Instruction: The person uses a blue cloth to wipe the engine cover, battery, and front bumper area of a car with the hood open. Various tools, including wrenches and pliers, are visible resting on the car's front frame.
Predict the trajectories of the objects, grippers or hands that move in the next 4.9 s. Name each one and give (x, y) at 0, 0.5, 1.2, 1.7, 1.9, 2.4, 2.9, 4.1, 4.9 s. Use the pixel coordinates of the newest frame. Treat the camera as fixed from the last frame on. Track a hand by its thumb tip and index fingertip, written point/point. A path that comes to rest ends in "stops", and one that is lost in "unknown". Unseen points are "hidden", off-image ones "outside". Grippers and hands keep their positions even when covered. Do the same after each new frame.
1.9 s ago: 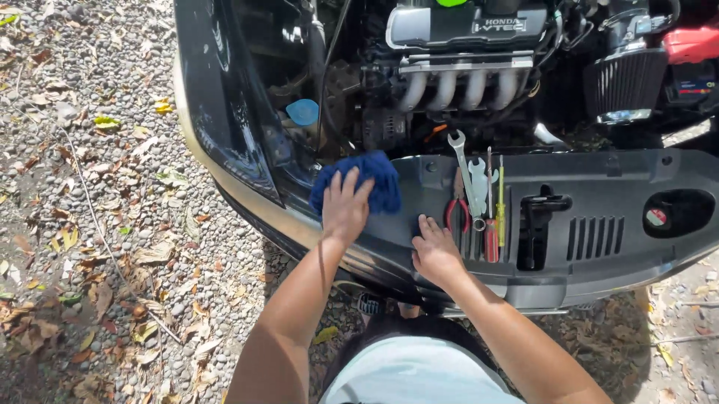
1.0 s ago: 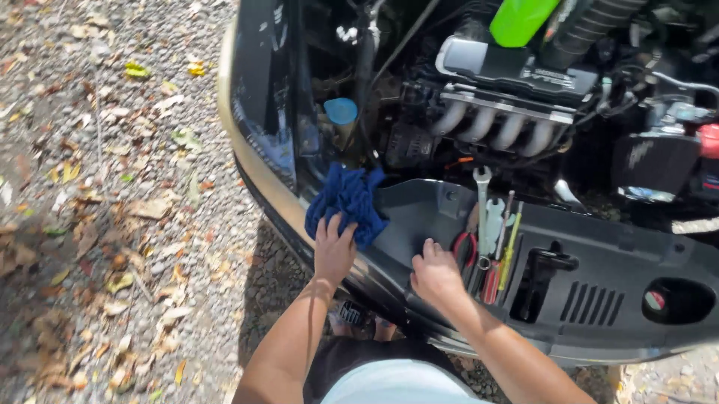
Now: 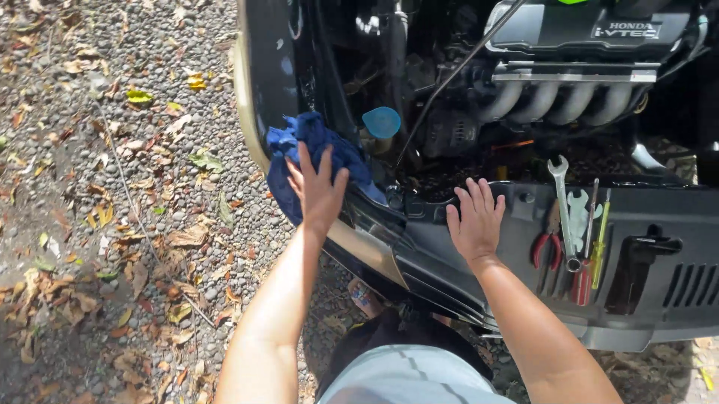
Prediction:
blue cloth: (315, 163) (278, 131) (310, 158) (269, 17) (283, 36) (314, 53) (326, 154) (318, 220) (394, 214)
left hand: (346, 172)/(330, 148) (299, 148)/(283, 135) (348, 192)/(341, 180) (287, 20)/(272, 11) (306, 46)/(297, 26) (327, 82)/(327, 54) (356, 191)/(350, 176) (329, 221)/(308, 220) (407, 257)/(398, 240)

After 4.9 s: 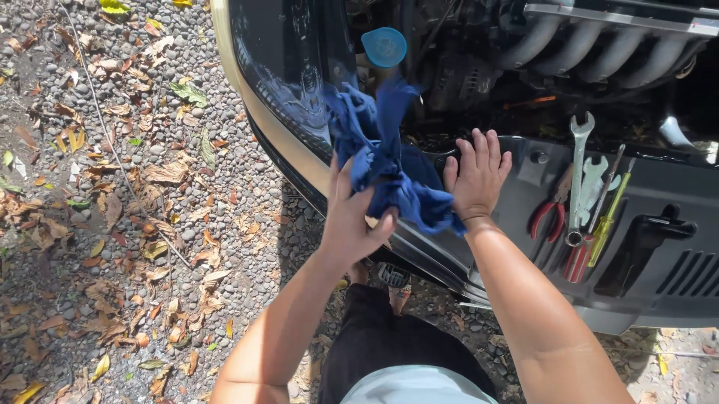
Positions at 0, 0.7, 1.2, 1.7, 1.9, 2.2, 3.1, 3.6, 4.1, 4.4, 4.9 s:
blue cloth: (384, 163) (370, 179) (465, 246) (354, 171) (293, 79) (305, 74) outside outside outside outside outside
left hand: (393, 215)/(385, 195) (398, 204)/(399, 191) (484, 282)/(482, 282) (354, 194)/(358, 181) (333, 133)/(313, 94) (338, 114)/(323, 65) outside unknown
right hand: (450, 157)/(459, 141) (452, 190)/(461, 174) (439, 165)/(463, 168) (439, 167)/(462, 169) (449, 161)/(465, 158) (464, 143)/(470, 146) (470, 159)/(466, 161) (464, 173)/(462, 174) (469, 170)/(464, 174) (471, 165)/(465, 165) (468, 153)/(466, 156)

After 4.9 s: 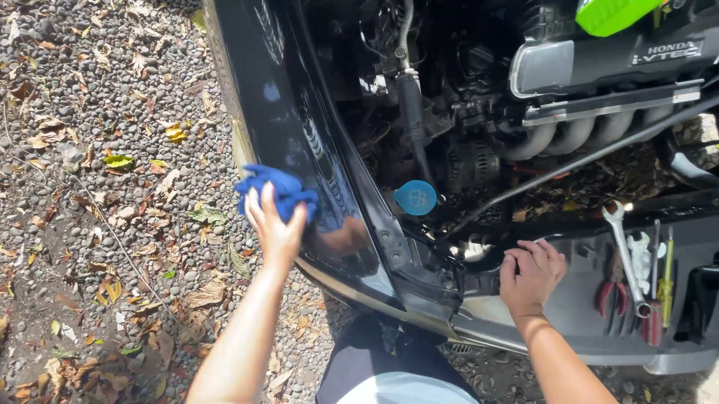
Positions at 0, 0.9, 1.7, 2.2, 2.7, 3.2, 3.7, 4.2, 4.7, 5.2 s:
blue cloth: (276, 193) (330, 197) (300, 280) (341, 293) (512, 343) (533, 305) (545, 279) (549, 283) (533, 286) (520, 299)
left hand: (303, 208)/(270, 186) (368, 204)/(345, 182) (310, 279)/(296, 279) (367, 296)/(339, 294) (501, 372)/(539, 372) (361, 227)/(332, 216) (364, 232)/(335, 219) (370, 232)/(339, 219) stops
right hand: (510, 254)/(509, 257) (519, 329)/(516, 325) outside outside outside (510, 326)/(519, 299) (511, 268)/(524, 248) (523, 265)/(546, 249) (490, 278)/(502, 259) (476, 299)/(485, 283)

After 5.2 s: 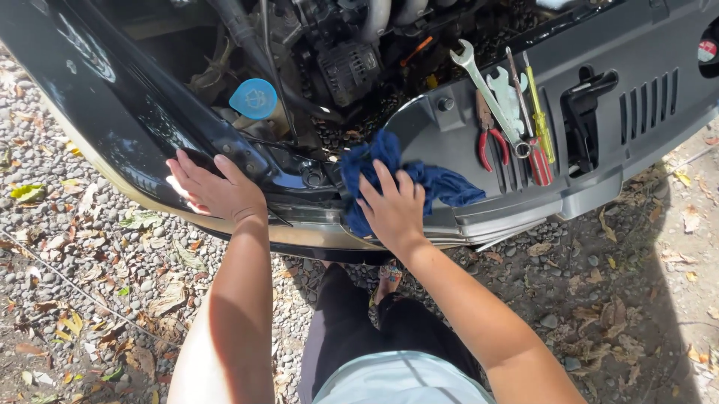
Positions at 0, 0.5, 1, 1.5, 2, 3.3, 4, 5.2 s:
blue cloth: (399, 182) (344, 159) (347, 170) (379, 178) (389, 182) (380, 185) (373, 184) (380, 189)
right hand: (358, 196)/(359, 176) (301, 183)/(304, 163) (287, 164)/(298, 161) (341, 181)/(341, 173) (325, 185)/(323, 177) (317, 177)/(317, 174) (304, 195)/(301, 190) (347, 210)/(343, 192)

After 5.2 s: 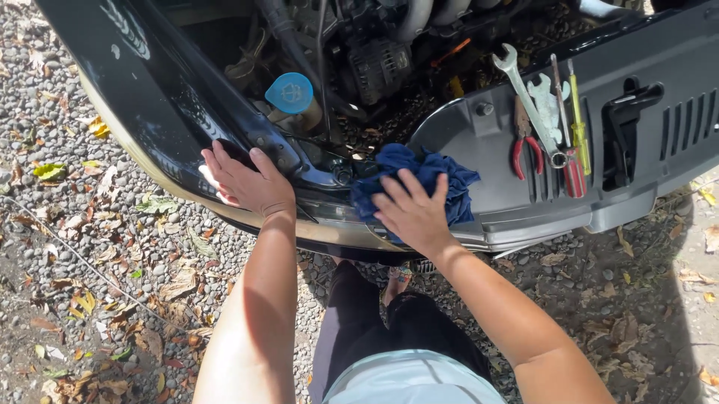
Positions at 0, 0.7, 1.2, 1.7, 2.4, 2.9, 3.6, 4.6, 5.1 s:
blue cloth: (416, 186) (455, 154) (470, 214) (523, 215) (464, 169) (425, 182) (486, 218) (505, 252) (451, 258)
left hand: (256, 149)/(214, 141) (253, 147)/(213, 138) (248, 148)/(211, 140) (245, 145)/(213, 138) (251, 146)/(212, 138) (254, 150)/(214, 140) (249, 147)/(213, 139) (241, 147)/(211, 138) (239, 148)/(207, 139)
right hand: (380, 205)/(378, 187) (437, 150)/(444, 140) (447, 220)/(448, 211) (531, 219)/(536, 210) (429, 200)/(441, 181) (396, 192)/(398, 173) (462, 225)/(469, 206) (512, 240)/(514, 223) (454, 250)/(460, 234)

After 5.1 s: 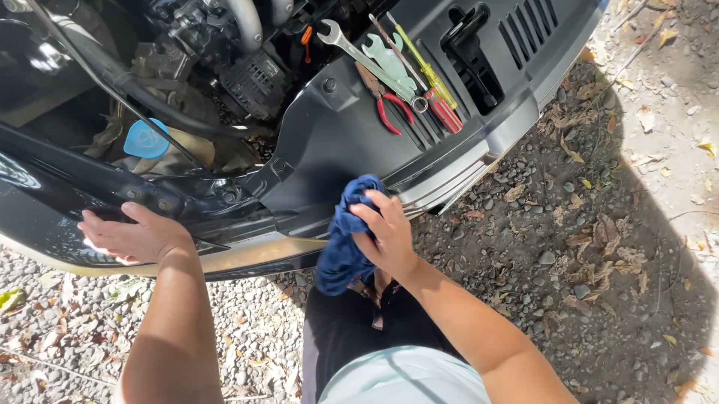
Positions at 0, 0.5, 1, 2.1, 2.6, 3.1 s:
blue cloth: (351, 233) (462, 187) (351, 260) (360, 216) (455, 176) (442, 178)
right hand: (352, 225)/(350, 208) (455, 192)/(472, 168) (351, 244)/(350, 224) (369, 236)/(351, 223) (451, 186)/(481, 165) (450, 194)/(443, 171)

